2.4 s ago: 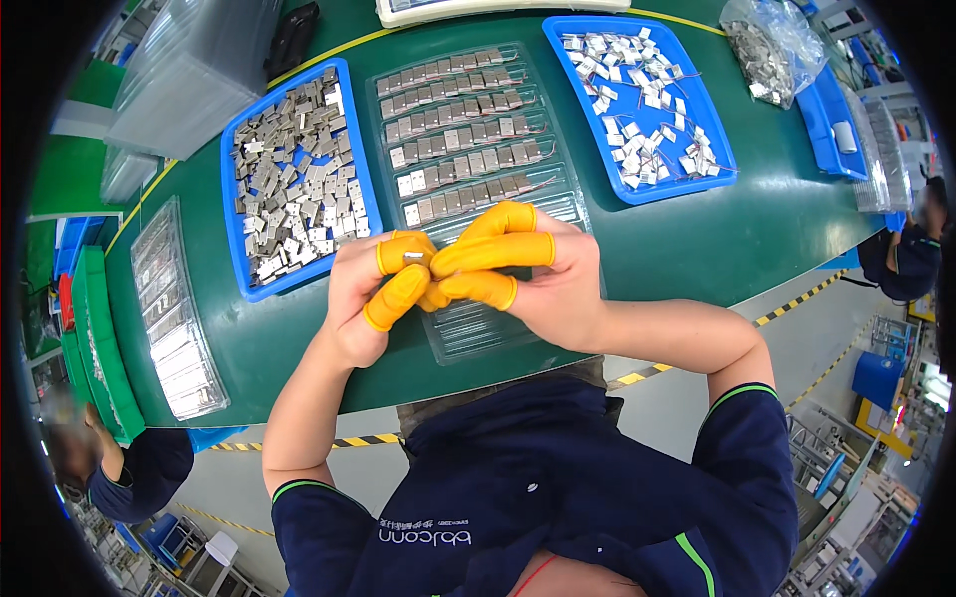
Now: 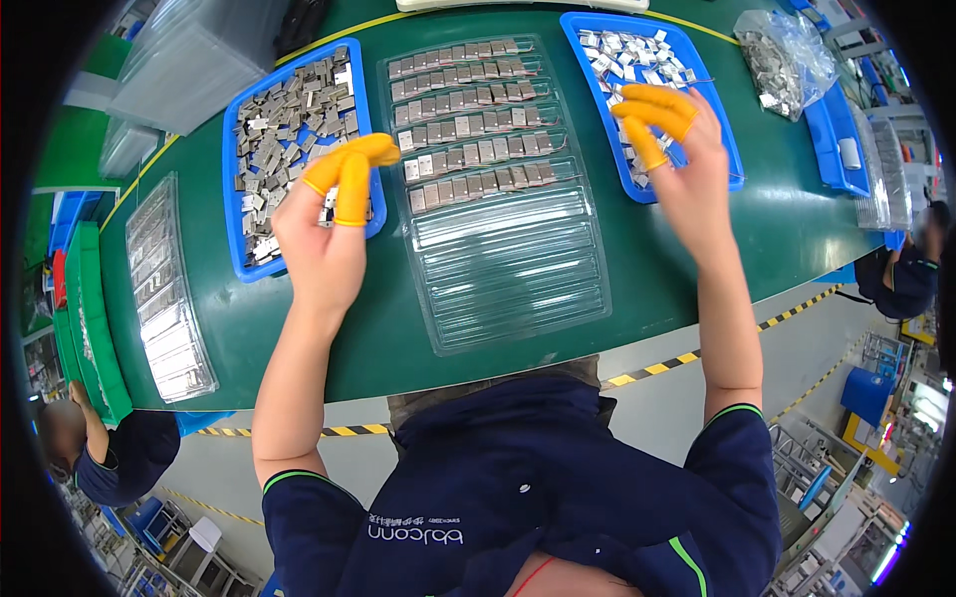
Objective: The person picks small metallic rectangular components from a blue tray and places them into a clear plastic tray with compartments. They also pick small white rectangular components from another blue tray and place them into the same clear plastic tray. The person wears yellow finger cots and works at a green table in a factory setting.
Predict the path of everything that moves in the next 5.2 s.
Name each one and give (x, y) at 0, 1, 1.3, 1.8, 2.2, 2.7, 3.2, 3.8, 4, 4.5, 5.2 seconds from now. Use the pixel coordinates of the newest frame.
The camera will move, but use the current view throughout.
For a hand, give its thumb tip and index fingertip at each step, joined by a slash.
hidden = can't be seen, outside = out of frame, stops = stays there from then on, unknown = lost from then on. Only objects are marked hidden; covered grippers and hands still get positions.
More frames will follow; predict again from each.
left hand: (363, 166)/(376, 148) (537, 264)/(544, 180) unknown
right hand: (635, 130)/(629, 112) (594, 180)/(588, 164) (601, 166)/(597, 149) (610, 151)/(611, 136) stops

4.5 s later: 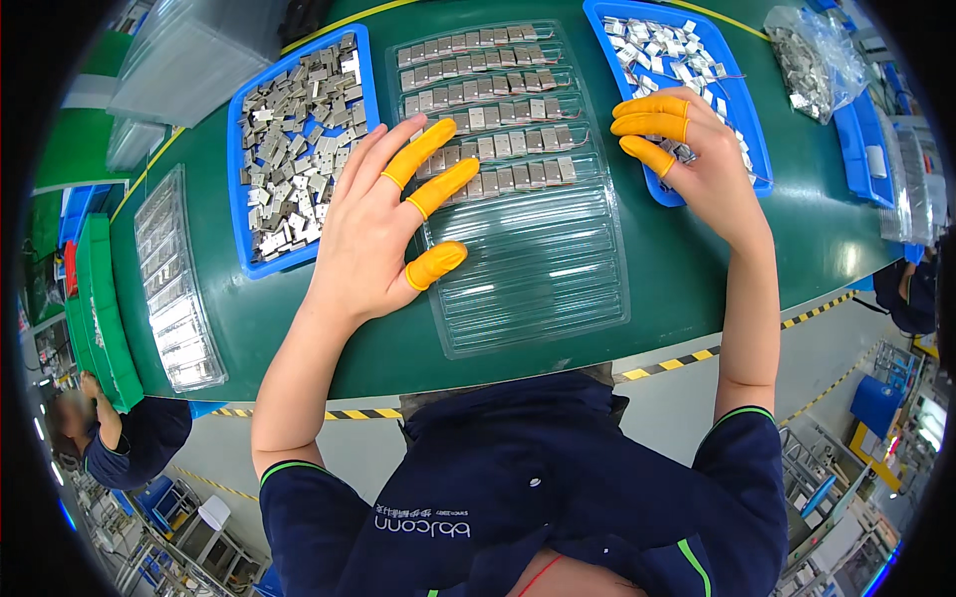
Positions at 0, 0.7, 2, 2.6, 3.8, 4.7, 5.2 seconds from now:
left hand: (471, 250)/(468, 165) (512, 258)/(508, 168) (562, 237)/(547, 145) (558, 242)/(561, 170) (559, 236)/(549, 170) (451, 119)/(440, 66) (303, 150)/(288, 114)
right hand: (636, 146)/(630, 125) (637, 147)/(631, 131) (623, 150)/(615, 131) (605, 182)/(600, 162) (602, 145)/(598, 138) (694, 117)/(693, 83) (663, 115)/(659, 75)

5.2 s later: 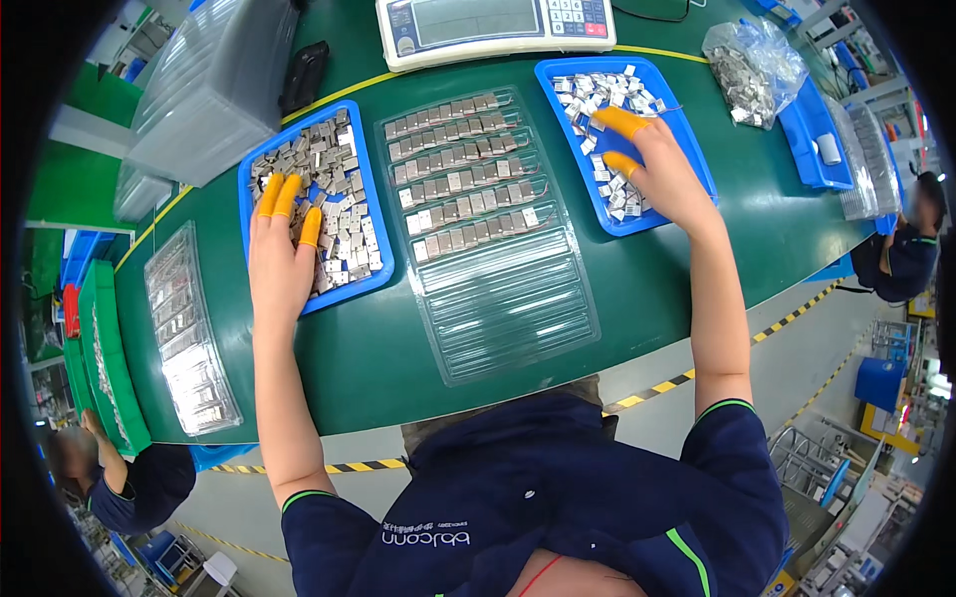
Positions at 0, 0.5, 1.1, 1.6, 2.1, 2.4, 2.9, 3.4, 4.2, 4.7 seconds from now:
small metal connector shell: hidden hidden hidden hidden hidden hidden hidden hidden (314, 193) (283, 192)
left hand: (307, 214)/(292, 182) (304, 220)/(294, 211) (308, 212)/(298, 201) (283, 219)/(274, 205) (312, 208)/(308, 203) (311, 206)/(310, 188) (290, 205)/(287, 183) (291, 199)/(290, 177) (302, 203)/(301, 185) (283, 200)/(276, 185)
right hand: (611, 157)/(604, 121) (603, 159)/(600, 138) (592, 162)/(583, 146) (607, 218)/(609, 195) (491, 371)/(475, 356) (483, 341)/(466, 329) (499, 281)/(510, 262) unknown

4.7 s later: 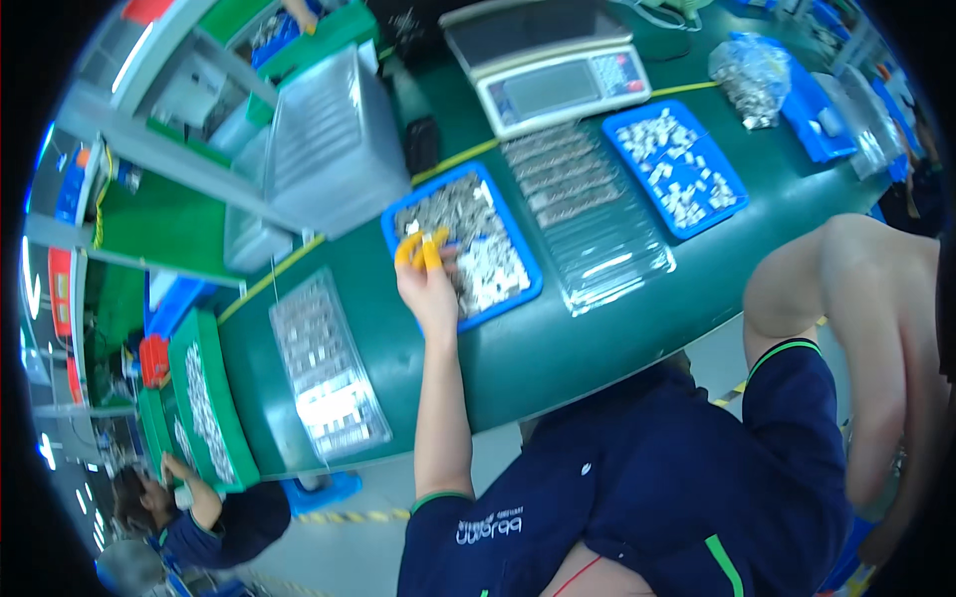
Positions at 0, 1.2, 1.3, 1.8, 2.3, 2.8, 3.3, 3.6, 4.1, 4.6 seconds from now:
small metal connector shell: (427, 237) (498, 224) (523, 226) (566, 245) (565, 244) (568, 243) (578, 250) (591, 266) (588, 257) hidden
small white connector insert: hidden (586, 219) (582, 228) (577, 242) (584, 248) (581, 237) (587, 250) (603, 267) (595, 258) hidden
left hand: (430, 243)/(419, 232) (507, 240)/(485, 220) (529, 244)/(505, 220) (571, 258)/(559, 236) (562, 253)/(559, 238) (558, 254)/(554, 239) (571, 264)/(565, 247) (580, 275)/(578, 259) (579, 264)/(579, 251) (586, 281)/(583, 282)

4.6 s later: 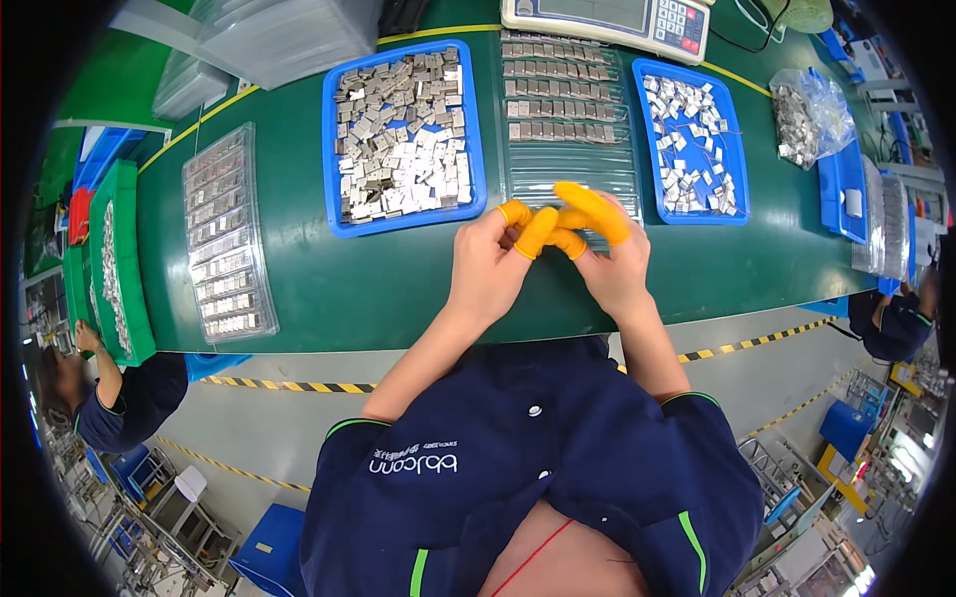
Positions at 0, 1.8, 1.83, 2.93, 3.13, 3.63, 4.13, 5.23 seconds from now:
small metal connector shell: hidden hidden hidden (440, 169) (457, 179) (488, 185) (494, 184) (518, 294)
small white connector insert: hidden hidden hidden (695, 153) (698, 150) (577, 169) (542, 182) (524, 294)
left hand: (538, 223)/(535, 220) (488, 247)/(499, 222) (468, 224)/(472, 196) (432, 181)/(437, 166) (447, 186)/(457, 176) (481, 198)/(482, 179) (494, 200)/(481, 174) (509, 303)/(509, 279)
right hand: (559, 229)/(564, 197) (541, 197)/(543, 182) (545, 194)/(549, 179) (692, 161)/(704, 149) (692, 161)/(705, 151) (587, 182)/(590, 159) (556, 192)/(558, 169) (526, 307)/(519, 286)

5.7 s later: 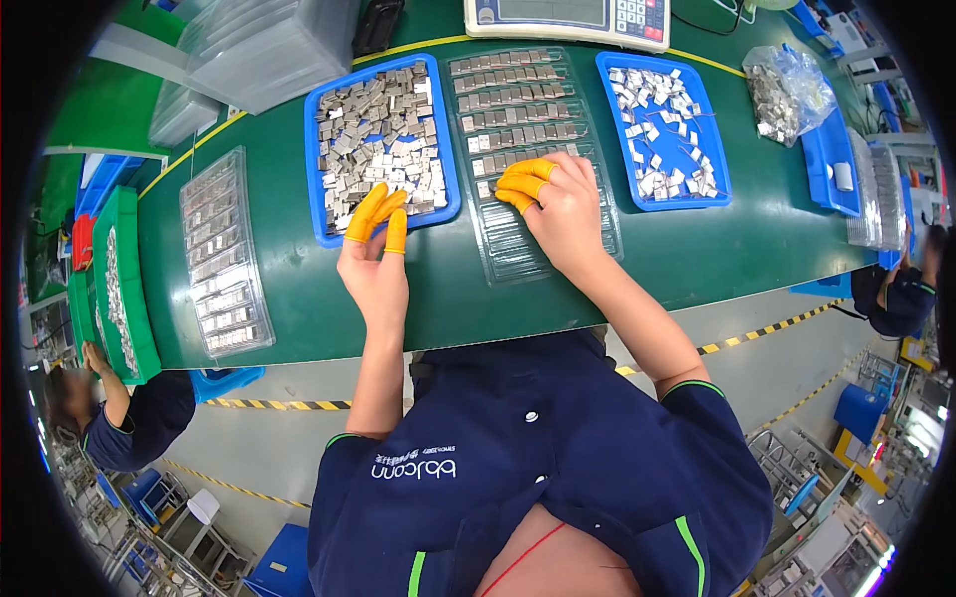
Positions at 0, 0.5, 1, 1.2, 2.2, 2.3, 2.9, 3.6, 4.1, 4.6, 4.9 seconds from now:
small metal connector shell: hidden hidden (424, 173) (424, 176) (504, 201) (504, 206) (520, 257) (504, 186) stops
small white connector insert: hidden hidden hidden (637, 155) (522, 196) (518, 202) (526, 257) hidden hidden hidden hidden
small metal connector shell: hidden hidden hidden hidden hidden hidden hidden hidden (435, 191) (427, 188) (461, 213)
left hand: (399, 216)/(383, 189) (409, 186)/(392, 173) (411, 197)/(397, 194) (418, 196)/(399, 196) (492, 213)/(489, 188) (491, 219)/(488, 193) (504, 257)/(509, 235) (382, 206)/(373, 185) (428, 201)/(419, 189) (420, 202)/(409, 181) (451, 219)/(445, 200)
right hand: (514, 195)/(510, 181) (614, 149)/(611, 135) (641, 162)/(646, 151) (640, 164)/(647, 150) (538, 201)/(536, 180) (536, 207)/(532, 186) (524, 258)/(520, 240) (518, 197)/(515, 187) (659, 165)/(665, 157) (641, 156)/(635, 142) (632, 156)/(630, 145)

